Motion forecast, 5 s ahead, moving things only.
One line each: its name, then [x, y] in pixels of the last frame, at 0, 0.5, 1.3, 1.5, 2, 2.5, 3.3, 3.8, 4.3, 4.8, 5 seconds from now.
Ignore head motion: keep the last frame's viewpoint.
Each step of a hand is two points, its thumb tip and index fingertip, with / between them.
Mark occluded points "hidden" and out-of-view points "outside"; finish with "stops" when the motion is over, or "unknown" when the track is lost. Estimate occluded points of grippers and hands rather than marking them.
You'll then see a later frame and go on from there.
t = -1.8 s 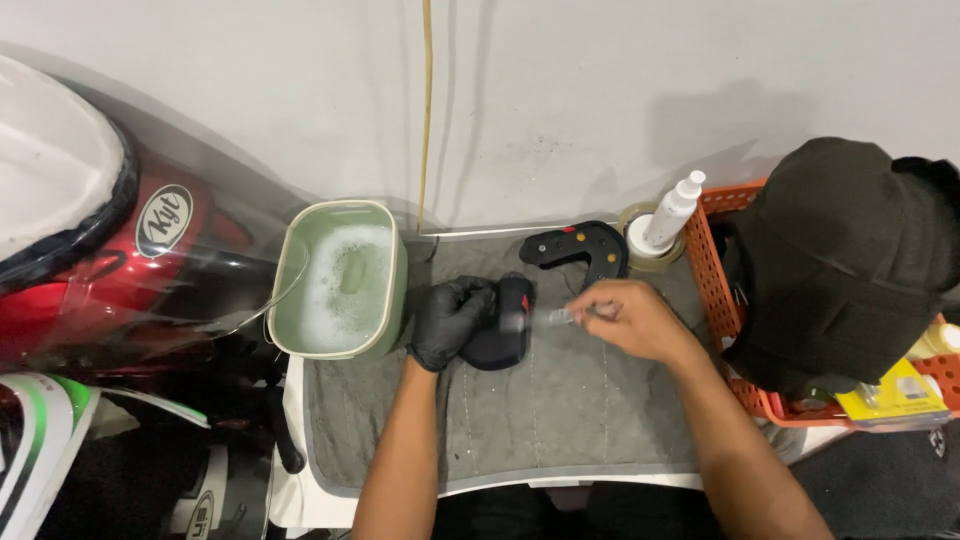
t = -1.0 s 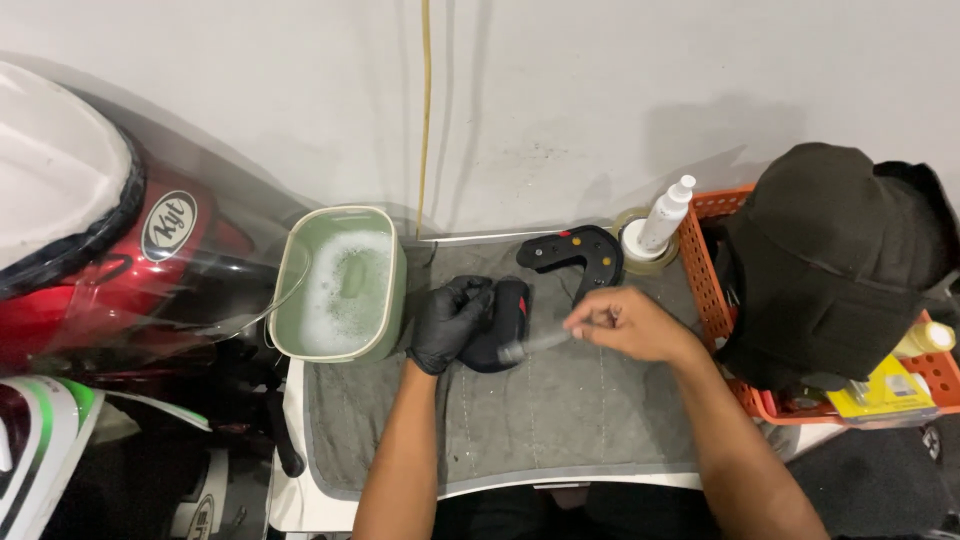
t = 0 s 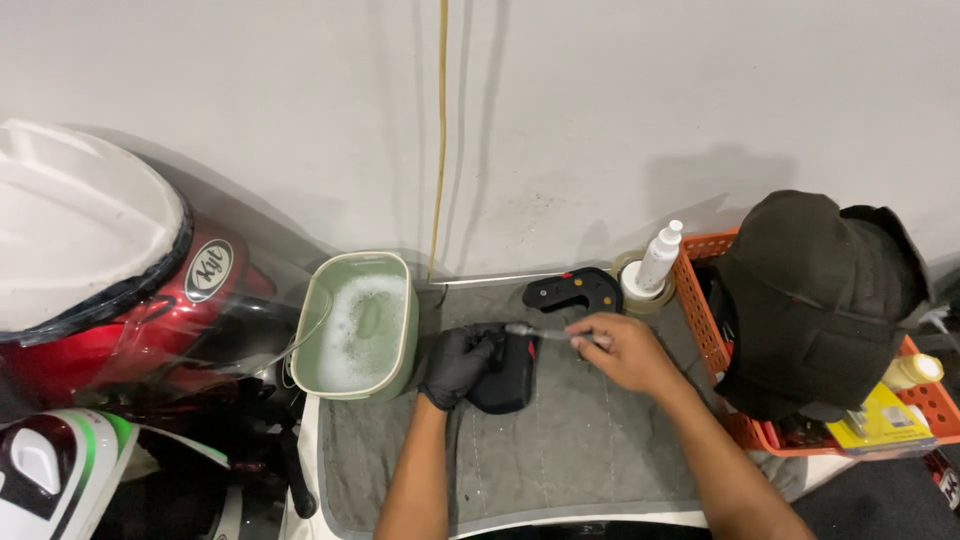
clear toothbrush: [558, 334] [548, 359] [552, 368] [564, 332] [560, 336] [554, 347] [558, 340] [555, 348] [560, 339] [557, 350] [554, 376]
right hand: [576, 341]/[568, 334] [570, 365]/[560, 356] [575, 363]/[565, 360] [582, 340]/[572, 330] [581, 345]/[572, 339] [577, 354]/[569, 352] [579, 350]/[574, 343] [579, 351]/[576, 347] [580, 344]/[578, 339] [579, 356]/[577, 351] [576, 377]/[573, 371]

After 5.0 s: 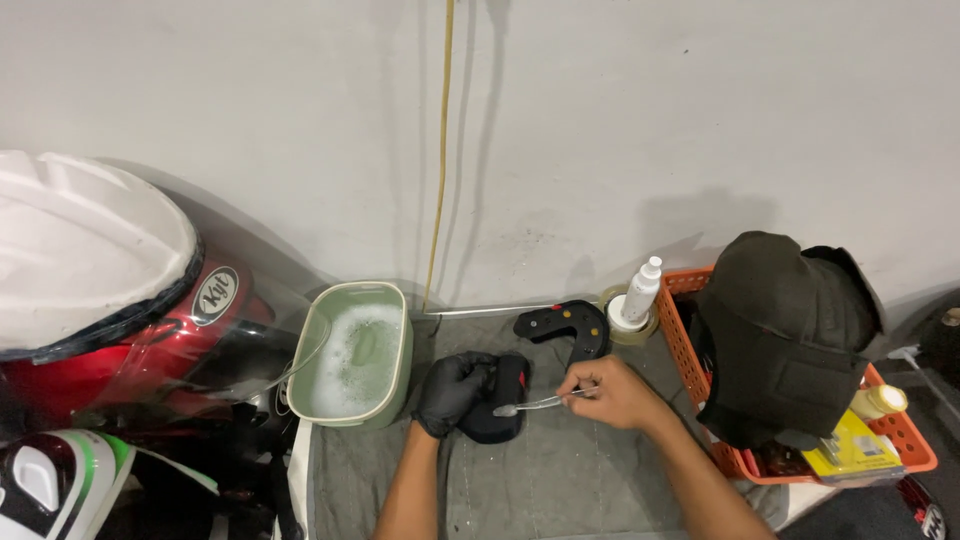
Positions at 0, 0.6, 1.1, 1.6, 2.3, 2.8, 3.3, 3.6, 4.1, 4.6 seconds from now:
clear toothbrush: [546, 402] [543, 392] [543, 387] [547, 400] [552, 377] [554, 360] [549, 373] [548, 388] [548, 403] [547, 408]
right hand: [567, 403]/[564, 397] [564, 394]/[560, 389] [566, 386]/[558, 385] [567, 397]/[564, 395] [574, 384]/[568, 378] [573, 369]/[569, 361] [572, 378]/[566, 373] [567, 390]/[565, 387] [563, 400]/[560, 401] [562, 403]/[560, 400]

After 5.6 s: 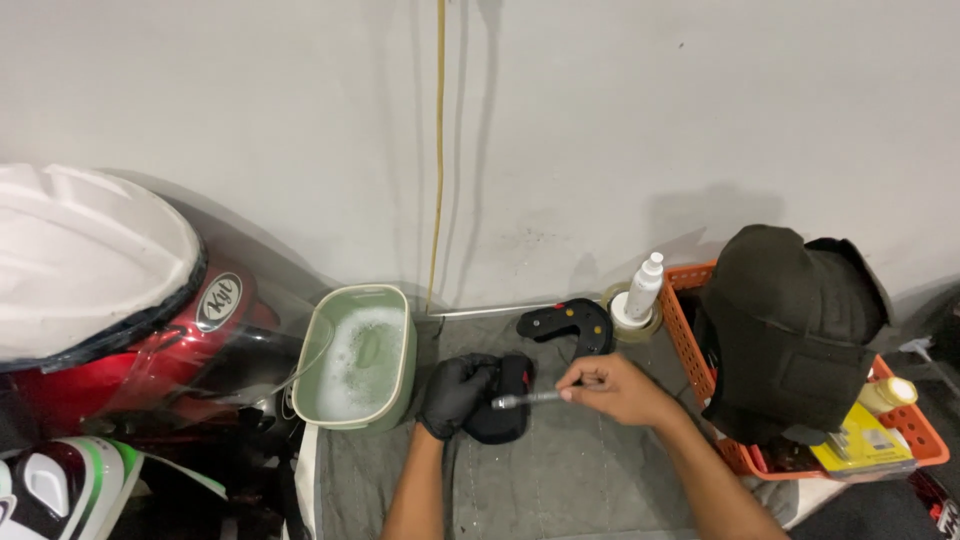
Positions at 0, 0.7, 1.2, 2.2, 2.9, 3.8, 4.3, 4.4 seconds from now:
clear toothbrush: [546, 396] [551, 386] [551, 386] [551, 386] [554, 371] [547, 378] [553, 375] [546, 405]
right hand: [563, 394]/[559, 394] [571, 388]/[573, 386] [568, 388]/[572, 390] [569, 389]/[568, 387] [571, 376]/[562, 372] [566, 382]/[559, 382] [568, 378]/[561, 376] [563, 401]/[559, 400]

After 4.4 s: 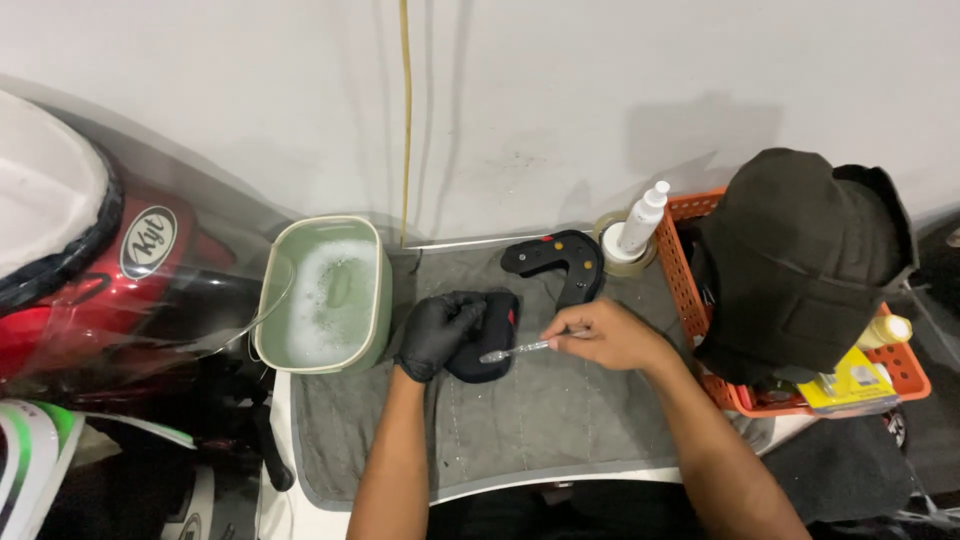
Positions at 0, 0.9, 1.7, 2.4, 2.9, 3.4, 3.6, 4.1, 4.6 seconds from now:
clear toothbrush: [534, 347] [535, 348] [550, 324] [545, 333] [546, 337] [539, 336] [542, 328] [538, 336] [538, 338]
right hand: [552, 342]/[548, 341] [549, 342]/[547, 341] [567, 327]/[562, 323] [565, 339]/[561, 331] [565, 344]/[561, 338] [556, 338]/[553, 333] stops

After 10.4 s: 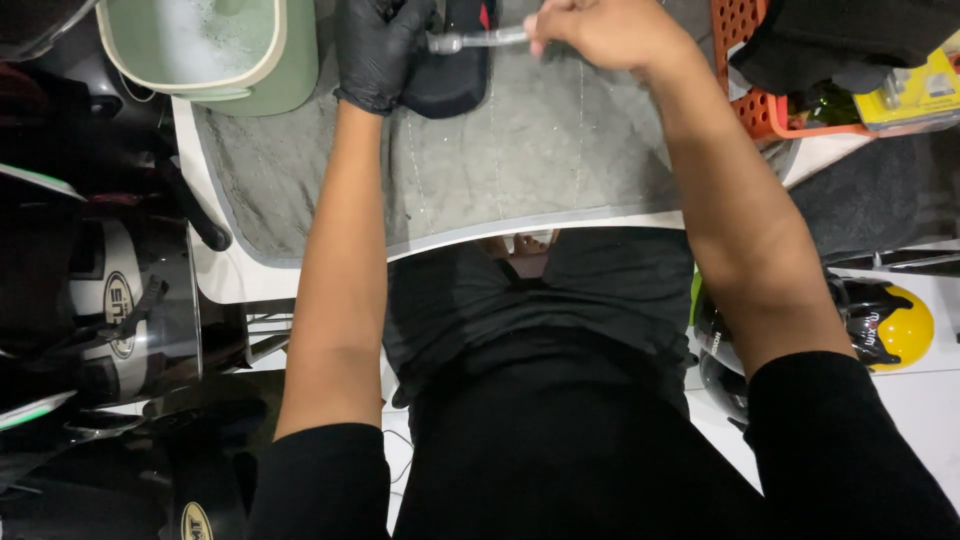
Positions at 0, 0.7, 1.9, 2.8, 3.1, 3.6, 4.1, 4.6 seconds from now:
clear toothbrush: [502, 36] [506, 11] outside outside outside [521, 28] [513, 35] [505, 46]
left hand: outside/[417, 6] outside/[417, 28] [428, 6]/outside outside/[417, 10] outside/[416, 18] outside/[415, 23] outside/[415, 16] outside/[413, 23]
right hand: [528, 24]/[537, 55] [527, 6]/[535, 36] outside outside [540, 5]/outside [539, 32]/[537, 27] [535, 37]/[526, 34] [525, 51]/[516, 44]

